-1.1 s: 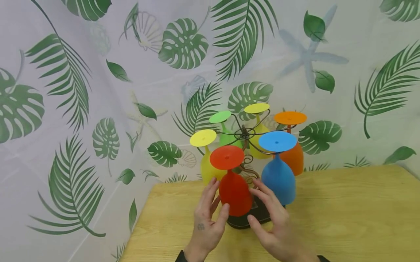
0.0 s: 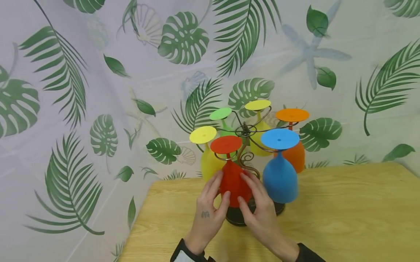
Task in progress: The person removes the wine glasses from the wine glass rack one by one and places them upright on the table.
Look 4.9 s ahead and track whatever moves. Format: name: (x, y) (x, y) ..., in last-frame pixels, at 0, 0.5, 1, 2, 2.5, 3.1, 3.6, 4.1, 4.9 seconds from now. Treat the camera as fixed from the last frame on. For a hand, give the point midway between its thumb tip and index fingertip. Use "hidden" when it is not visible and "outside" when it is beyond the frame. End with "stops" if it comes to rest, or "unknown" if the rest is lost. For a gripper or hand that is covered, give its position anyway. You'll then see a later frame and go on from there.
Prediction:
red plastic wine glass: (232, 175) (240, 173) (245, 176) (237, 194) (240, 211) (244, 231) (246, 234) (246, 241) (235, 229)
left hand: (232, 176) (240, 174) (246, 175) (237, 190) (237, 204) (237, 214) (239, 214) (242, 217) (229, 205)
right hand: (243, 180) (250, 182) (253, 189) (247, 209) (261, 227) (254, 239) (255, 241) (255, 234) (241, 215)

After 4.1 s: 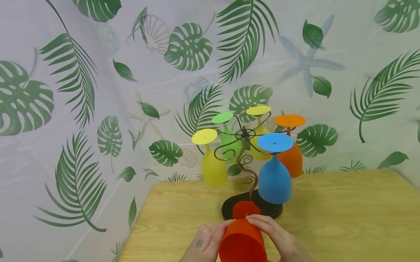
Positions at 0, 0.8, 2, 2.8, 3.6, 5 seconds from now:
red plastic wine glass: (243, 237) (232, 226) (239, 223) stops
left hand: (241, 216) (228, 205) (224, 189) (266, 171) (263, 176) (278, 174)
right hand: (252, 232) (239, 215) (280, 204) (282, 173) (278, 179) (289, 173)

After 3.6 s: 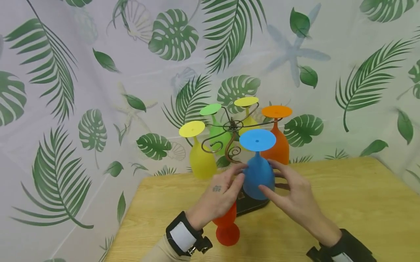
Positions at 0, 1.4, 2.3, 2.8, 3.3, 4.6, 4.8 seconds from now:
blue plastic wine glass: (259, 169) (270, 163) (275, 181) (272, 195) (273, 209) (258, 213) (257, 213)
left hand: (251, 168) (266, 165) (272, 185) (269, 195) (270, 203) (254, 195) (253, 195)
right hand: (266, 171) (276, 164) (281, 182) (280, 193) (285, 197) (262, 206) (261, 204)

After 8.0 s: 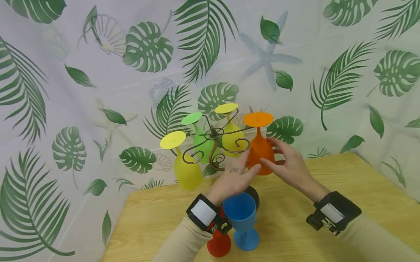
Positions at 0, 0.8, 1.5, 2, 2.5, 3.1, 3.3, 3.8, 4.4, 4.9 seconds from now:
orange plastic wine glass: (260, 148) (247, 150) (249, 144) (257, 142) (266, 146) (271, 159) (273, 163) (272, 170) (274, 179) (274, 191)
left hand: (258, 152) (249, 154) (251, 148) (260, 145) (265, 149) (267, 162) (268, 167) (270, 172) (271, 180) (269, 184)
right hand: (264, 148) (253, 148) (254, 143) (262, 142) (272, 145) (276, 156) (278, 161) (278, 167) (279, 174) (286, 183)

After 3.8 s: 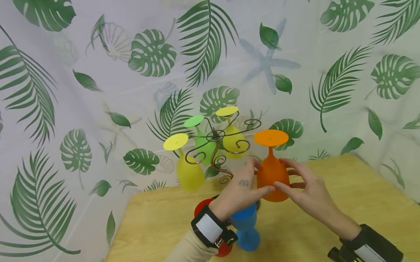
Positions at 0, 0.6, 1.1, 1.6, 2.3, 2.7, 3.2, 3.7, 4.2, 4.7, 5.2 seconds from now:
orange plastic wine glass: (272, 170) (270, 179) (270, 190) (266, 202) (273, 197) (269, 205) (266, 208) (265, 208) (263, 212) stops
left hand: (270, 173) (271, 180) (269, 183) (268, 181) (270, 185) (264, 190) (259, 199) (258, 199) (239, 185) (186, 165) (188, 161)
right hand: (277, 168) (279, 174) (286, 183) (276, 195) (280, 193) (275, 198) (275, 200) (273, 201) (279, 189) (245, 178) (203, 164)

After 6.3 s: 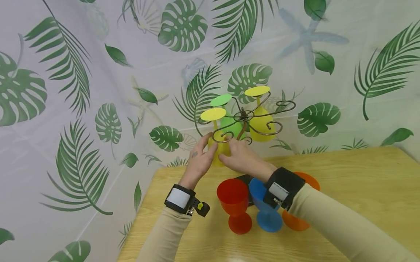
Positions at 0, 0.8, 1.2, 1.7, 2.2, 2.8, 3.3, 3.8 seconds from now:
yellow plastic wine glass: (219, 140) (218, 149) (217, 154) (215, 160) (218, 171) (217, 189) (227, 213) (229, 226)
left hand: (221, 136) (221, 146) (220, 151) (218, 158) (220, 171) (223, 185) (231, 195) (231, 199)
right hand: (226, 144) (230, 153) (230, 158) (228, 164) (233, 176) (242, 196) (243, 207) (238, 221)

